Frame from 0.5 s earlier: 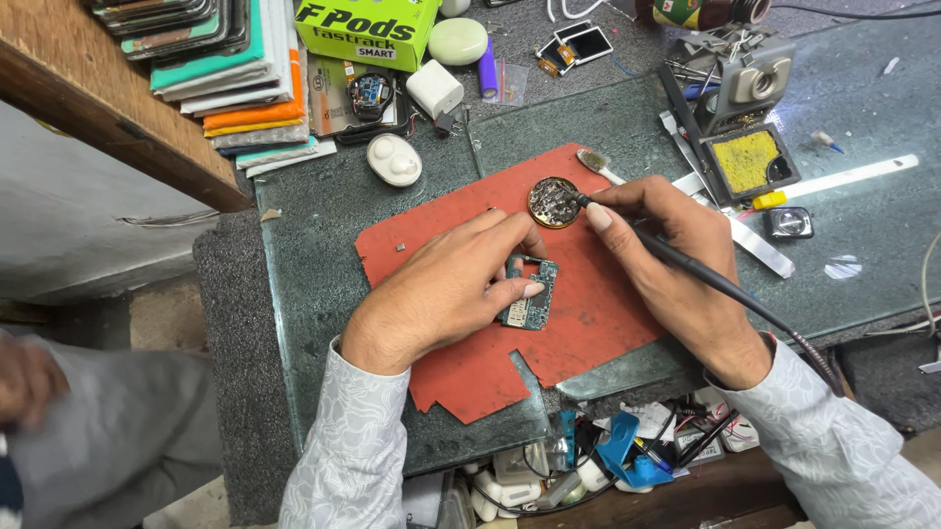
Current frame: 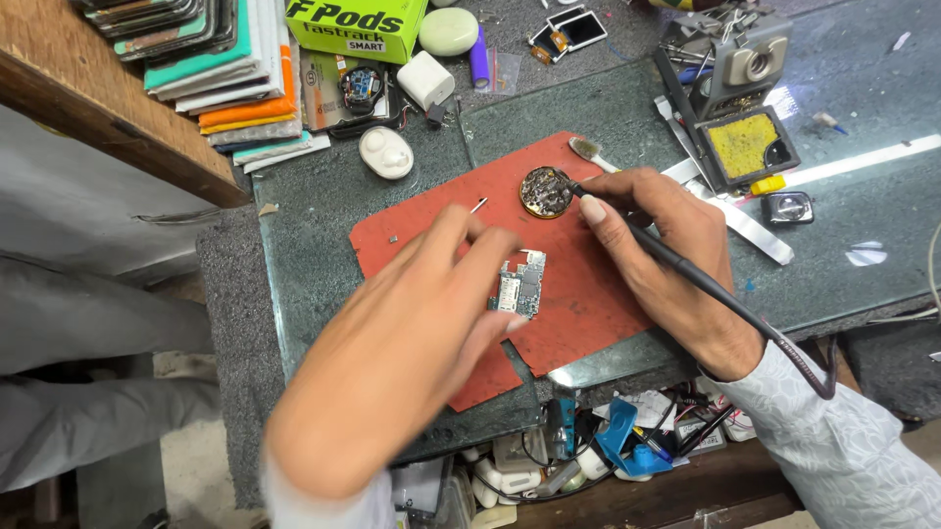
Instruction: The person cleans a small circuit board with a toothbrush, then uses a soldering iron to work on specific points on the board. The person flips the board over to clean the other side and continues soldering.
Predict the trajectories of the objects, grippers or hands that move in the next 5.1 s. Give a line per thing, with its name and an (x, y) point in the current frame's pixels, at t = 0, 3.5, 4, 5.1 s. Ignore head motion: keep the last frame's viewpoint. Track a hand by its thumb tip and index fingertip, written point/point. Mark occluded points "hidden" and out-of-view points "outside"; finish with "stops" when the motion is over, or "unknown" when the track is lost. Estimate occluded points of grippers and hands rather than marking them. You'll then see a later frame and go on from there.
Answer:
black soldering iron: (662, 251) (646, 240) (644, 250) (665, 331)
small circuit board: (520, 285) (488, 267) (488, 267) (501, 270)
left hand: (499, 329)/(486, 256) (270, 375)/(239, 344) (294, 303)/(267, 267) (494, 323)/(502, 246)
right hand: (588, 207)/(591, 188) (585, 184)/(589, 180) (584, 205)/(584, 183) (592, 303)/(590, 289)

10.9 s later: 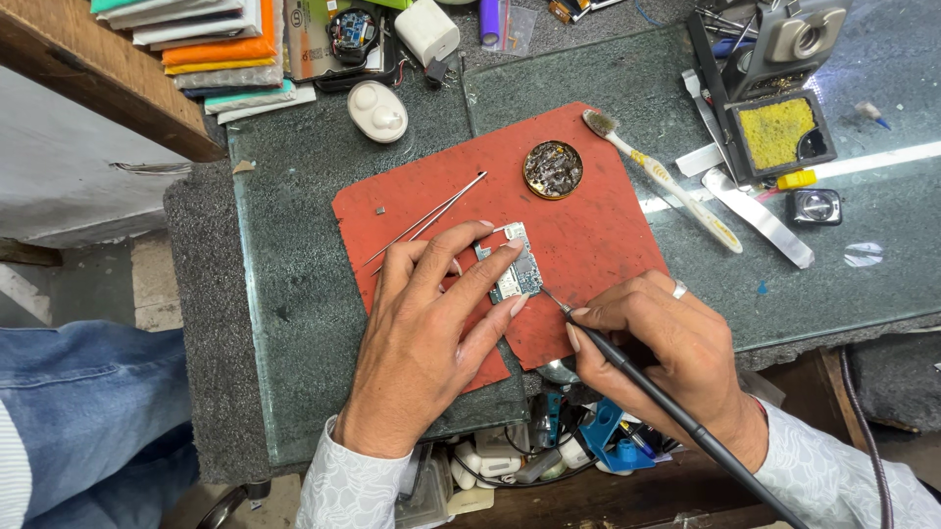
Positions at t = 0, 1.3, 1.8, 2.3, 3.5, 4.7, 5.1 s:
black soldering iron: (648, 388) (649, 388) (649, 389) (647, 386) (650, 386) (652, 391) (695, 322)
right hand: (575, 333)/(590, 324) (577, 331)/(591, 324) (575, 333)/(591, 324) (574, 331)/(589, 321) (578, 332)/(589, 321) (577, 332)/(592, 327) (621, 264)/(630, 244)

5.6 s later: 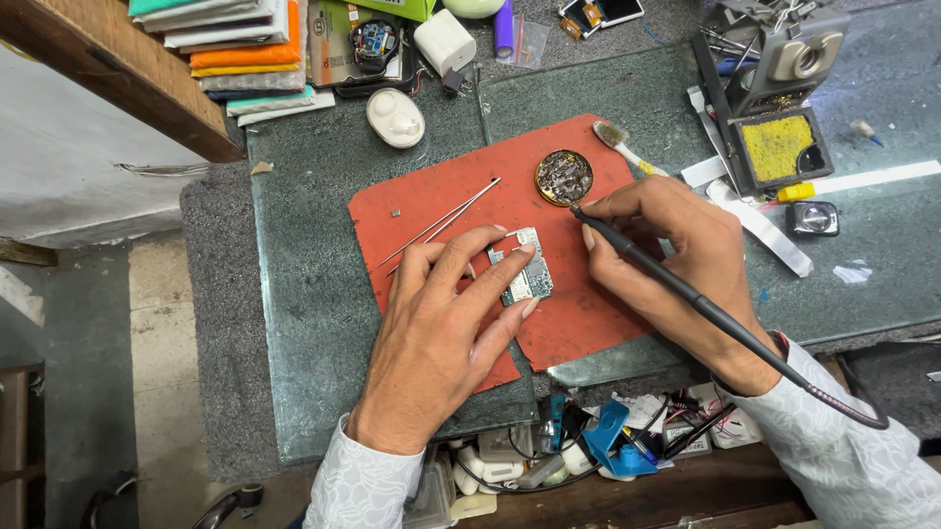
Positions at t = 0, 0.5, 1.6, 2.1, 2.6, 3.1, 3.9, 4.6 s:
black soldering iron: (669, 279) (673, 266) (672, 267) (673, 266) (704, 298) (688, 376) (683, 376) (680, 375)
right hand: (590, 237)/(600, 212) (589, 231)/(592, 212) (591, 233)/(591, 211) (590, 233)/(591, 211) (622, 261)/(630, 244) (604, 331)/(606, 317) stops

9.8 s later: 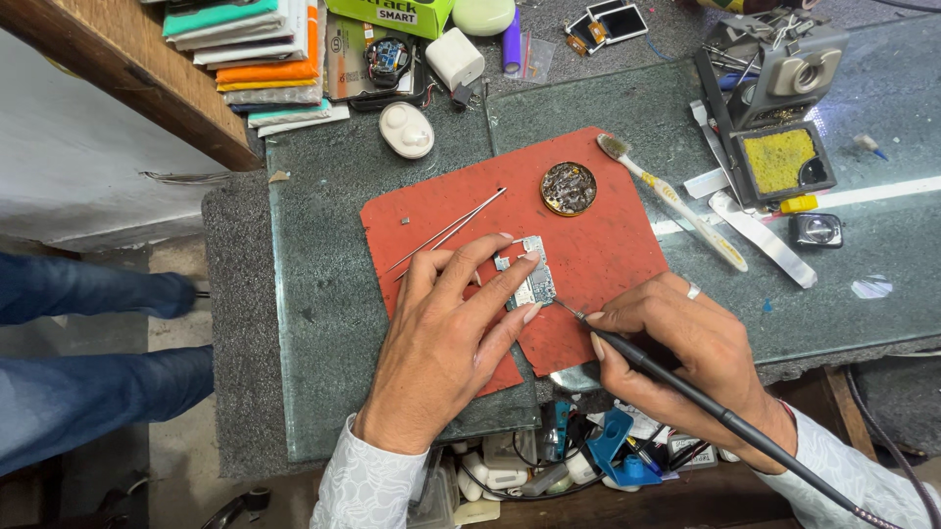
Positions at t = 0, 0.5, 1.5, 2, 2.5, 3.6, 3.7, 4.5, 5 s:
black soldering iron: (679, 385) (681, 386) (678, 384) (689, 389) (680, 374) stops
left hand: (534, 319)/(535, 261) (534, 320)/(536, 263) (534, 321)/(535, 264) (533, 321)/(535, 263) (532, 321)/(525, 240) (527, 314)/(540, 270) (527, 314)/(540, 271) stops
right hand: (601, 343)/(605, 328) (602, 345)/(607, 328) (600, 344)/(606, 328) (610, 343)/(612, 326) (610, 328)/(612, 301) (601, 325)/(602, 303) stops

